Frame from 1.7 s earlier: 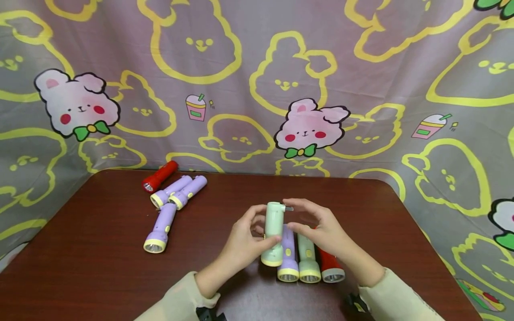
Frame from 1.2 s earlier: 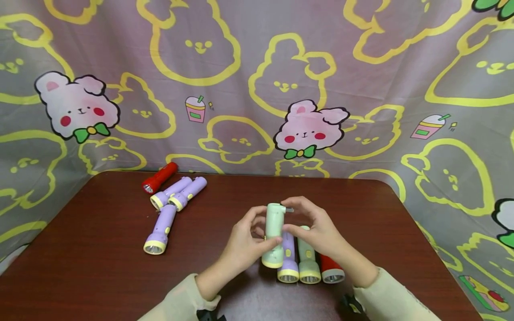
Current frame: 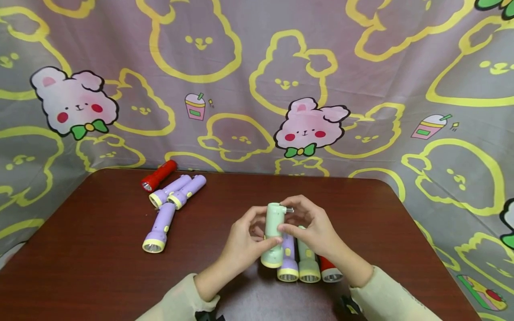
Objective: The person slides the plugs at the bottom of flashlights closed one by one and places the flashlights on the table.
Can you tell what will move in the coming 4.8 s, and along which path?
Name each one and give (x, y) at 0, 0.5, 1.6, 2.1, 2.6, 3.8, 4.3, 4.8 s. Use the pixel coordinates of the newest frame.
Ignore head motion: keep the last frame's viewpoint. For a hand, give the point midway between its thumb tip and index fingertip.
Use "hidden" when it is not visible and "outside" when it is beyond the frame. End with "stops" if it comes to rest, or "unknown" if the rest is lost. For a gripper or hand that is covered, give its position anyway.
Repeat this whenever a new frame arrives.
mint green flashlight: (274, 235) (274, 237) (280, 243) (266, 243) (251, 240) (251, 244) (258, 248) (262, 248)
left hand: (277, 225) (277, 227) (283, 231) (270, 227) (254, 224) (257, 231) (263, 233) (267, 233)
right hand: (280, 218) (277, 219) (283, 224) (288, 221) (300, 226) (294, 246) (292, 252) unknown

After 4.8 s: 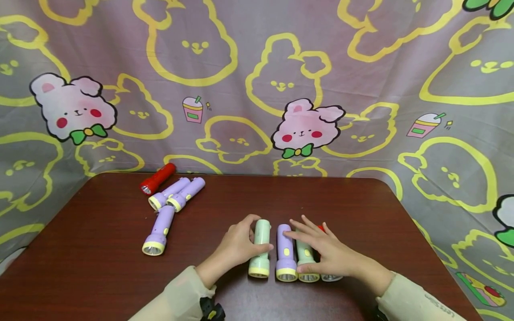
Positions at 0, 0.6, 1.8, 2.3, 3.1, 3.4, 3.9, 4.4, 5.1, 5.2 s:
left hand: (266, 233) (270, 236) (266, 232) (248, 228) (197, 224) (171, 219) (160, 218) stops

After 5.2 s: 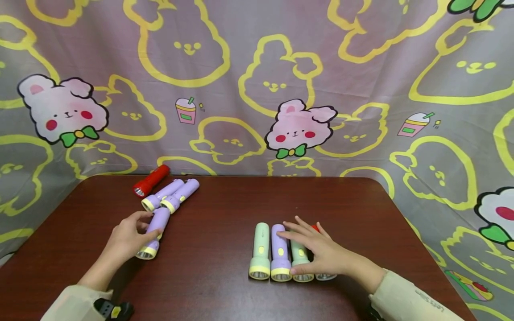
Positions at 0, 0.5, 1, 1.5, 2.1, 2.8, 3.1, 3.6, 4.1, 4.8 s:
purple flashlight: (154, 233) (153, 228) (156, 227) (163, 228) (177, 232) (192, 230) (199, 229) (213, 230) (226, 230) (237, 231)
left hand: (155, 223) (153, 221) (156, 220) (164, 222) (179, 224) (194, 222) (202, 221) (215, 221) (227, 222) (240, 223)

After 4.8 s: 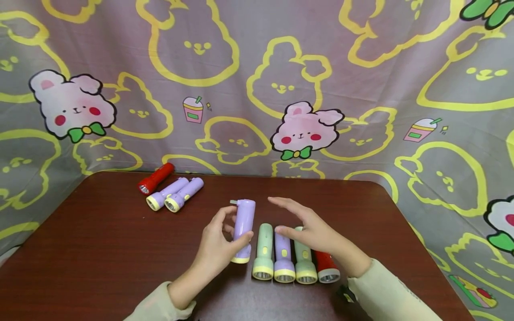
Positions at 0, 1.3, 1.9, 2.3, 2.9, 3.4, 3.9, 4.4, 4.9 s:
purple flashlight: (243, 231) (254, 236) stops
left hand: (245, 224) (258, 229) stops
right hand: (272, 215) (253, 217) (254, 218) (256, 218) (256, 217) stops

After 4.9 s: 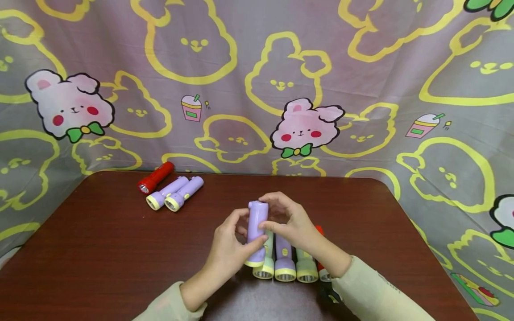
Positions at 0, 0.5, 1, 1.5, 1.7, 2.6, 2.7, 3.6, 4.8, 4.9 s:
purple flashlight: (257, 234) (254, 234) (249, 234) (244, 236) (243, 237) (242, 241) (242, 241) (245, 244) (244, 249) (244, 249)
left hand: (261, 227) (257, 227) (252, 227) (247, 228) (245, 229) (243, 231) (243, 231) (246, 235) (243, 238) (242, 238)
right hand: (258, 214) (273, 219) (289, 236) (285, 246) (284, 248) unknown

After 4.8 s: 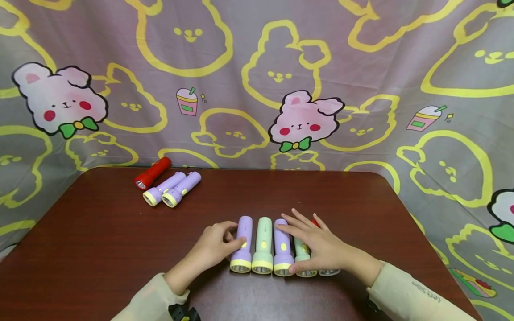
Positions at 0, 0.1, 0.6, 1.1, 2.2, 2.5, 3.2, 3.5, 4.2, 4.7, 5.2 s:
left hand: (241, 234) (241, 234) (238, 233) (215, 220) (178, 181) (181, 180) (187, 187) (189, 189) (184, 185) (181, 182) (178, 185)

